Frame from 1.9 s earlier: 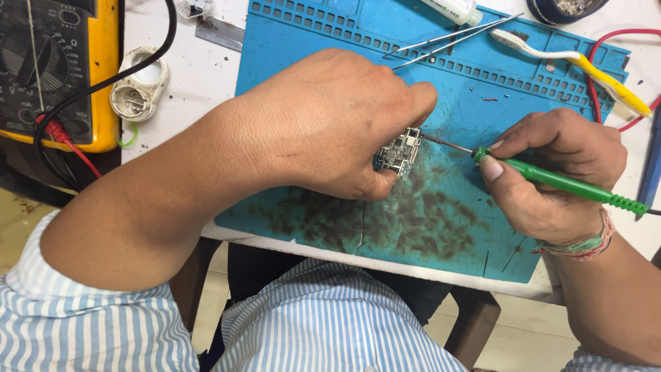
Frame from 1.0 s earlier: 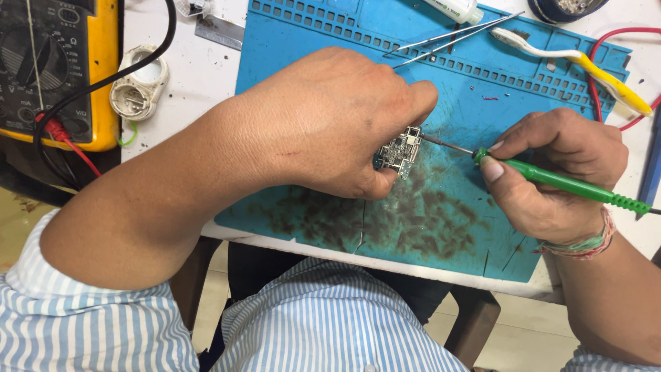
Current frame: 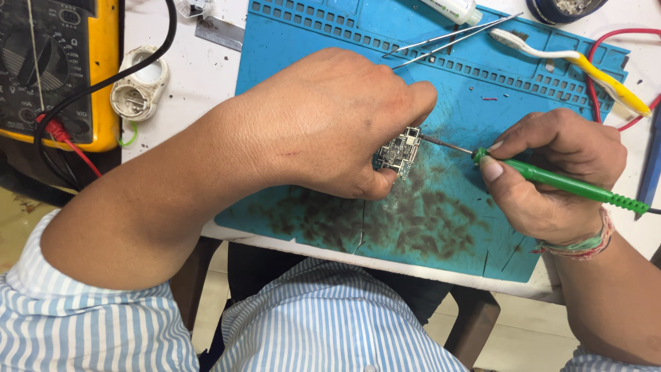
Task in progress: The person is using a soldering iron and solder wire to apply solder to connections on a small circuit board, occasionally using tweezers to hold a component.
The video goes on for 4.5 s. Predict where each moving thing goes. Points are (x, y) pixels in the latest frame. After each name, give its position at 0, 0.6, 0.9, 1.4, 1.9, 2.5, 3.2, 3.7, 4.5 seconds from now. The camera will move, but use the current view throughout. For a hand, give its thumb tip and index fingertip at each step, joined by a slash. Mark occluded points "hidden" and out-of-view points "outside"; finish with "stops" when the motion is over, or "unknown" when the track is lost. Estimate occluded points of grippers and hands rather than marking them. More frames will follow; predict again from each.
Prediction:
green soldering iron: (537, 175) (548, 174) (570, 171) (542, 178) (540, 181) (536, 181) stops
right hand: (492, 156)/(507, 151) (505, 154)/(524, 147) (529, 152)/(545, 153) (498, 161)/(511, 153) (491, 164)/(505, 159) stops

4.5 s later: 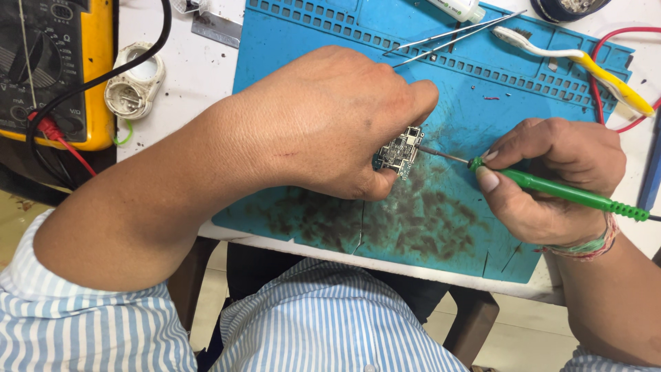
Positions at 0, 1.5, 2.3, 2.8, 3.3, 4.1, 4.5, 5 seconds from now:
right hand: (488, 164)/(504, 159) (486, 168)/(500, 162) (485, 171)/(499, 166) (483, 175)/(495, 170) (487, 167)/(501, 161) (488, 162)/(502, 156) stops

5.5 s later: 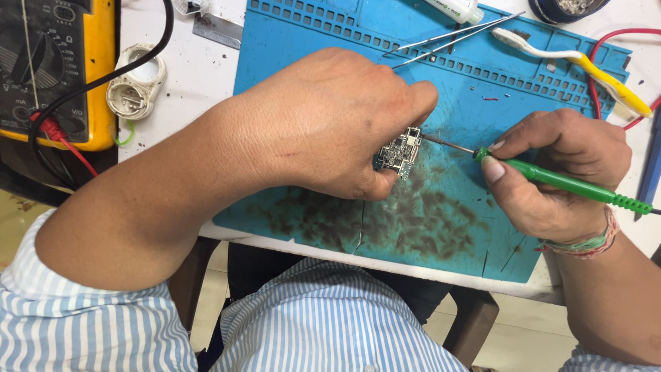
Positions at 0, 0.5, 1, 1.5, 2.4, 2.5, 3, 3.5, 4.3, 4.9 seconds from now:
green soldering iron: (539, 175) (539, 175) (538, 174) (537, 174) (536, 176) (536, 176) (552, 165) (554, 169) (531, 185) (530, 180)
small circuit board: (400, 152) (399, 152) (399, 152) (398, 153) (398, 154) (398, 154) (397, 147) (397, 144) (393, 137) (391, 136)
right hand: (494, 155)/(508, 150) (494, 155)/(510, 150) (492, 156)/(506, 150) (492, 156)/(508, 151) (492, 157)/(507, 152) (493, 158)/(507, 152) (508, 150)/(525, 140) (508, 153)/(522, 145) (484, 172)/(498, 167) (483, 169)/(496, 162)

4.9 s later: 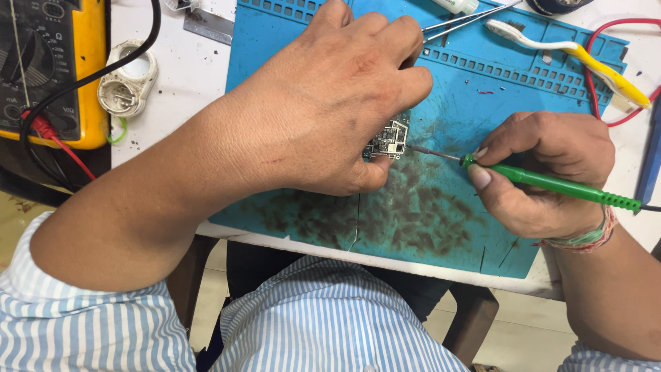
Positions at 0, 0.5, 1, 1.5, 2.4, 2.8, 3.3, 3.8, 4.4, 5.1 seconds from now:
green soldering iron: (525, 177) (524, 174) (522, 175) (522, 174) (525, 171) (530, 165) (517, 177) (521, 181) (514, 189) (508, 191)
small circuit board: (384, 134) (383, 133) (383, 134) (383, 134) (382, 135) (379, 135) (361, 145) stops
metal tweezers: (458, 24) (457, 21) (452, 19) (446, 31) (446, 31) (446, 31) (446, 31) (446, 31) (446, 31) (449, 20)
left hand: (378, 158)/(390, 94) (375, 159)/(391, 93) (375, 160)/(394, 89) (376, 163)/(386, 100) (374, 162)/(385, 97) (369, 160)/(387, 96) (397, 109)/(410, 67) (371, 130)/(365, 103) (373, 133)/(370, 101) (392, 88)/(425, 15)
right hand: (478, 166)/(490, 159) (477, 163)/(491, 157) (476, 164)/(489, 158) (477, 163)/(490, 157) (479, 156)/(493, 151) (485, 149)/(499, 146) (476, 162)/(489, 153) (478, 172)/(489, 163) (468, 179)/(479, 172) (463, 180)/(476, 175)

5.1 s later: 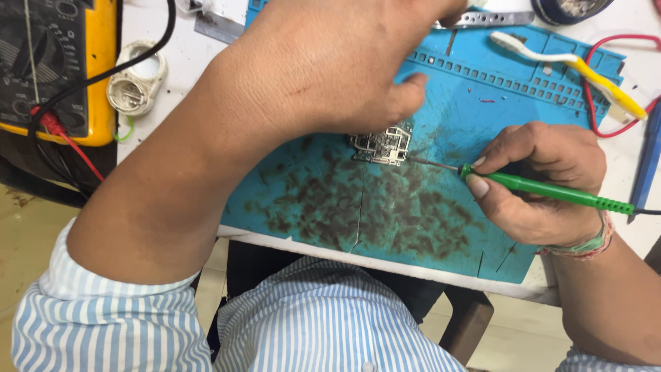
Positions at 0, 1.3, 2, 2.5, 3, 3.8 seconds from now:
green soldering iron: (522, 185) (531, 181) (526, 168) (524, 176) (519, 183) (524, 178)
small circuit board: (381, 142) (394, 135) stops
left hand: (414, 83)/(450, 14) (386, 151)/(406, 99) stops
right hand: (477, 175)/(490, 170) (485, 173)/(497, 164) (484, 160)/(498, 153) (479, 169)/(492, 163) (478, 174)/(489, 169) (480, 171)/(492, 164)

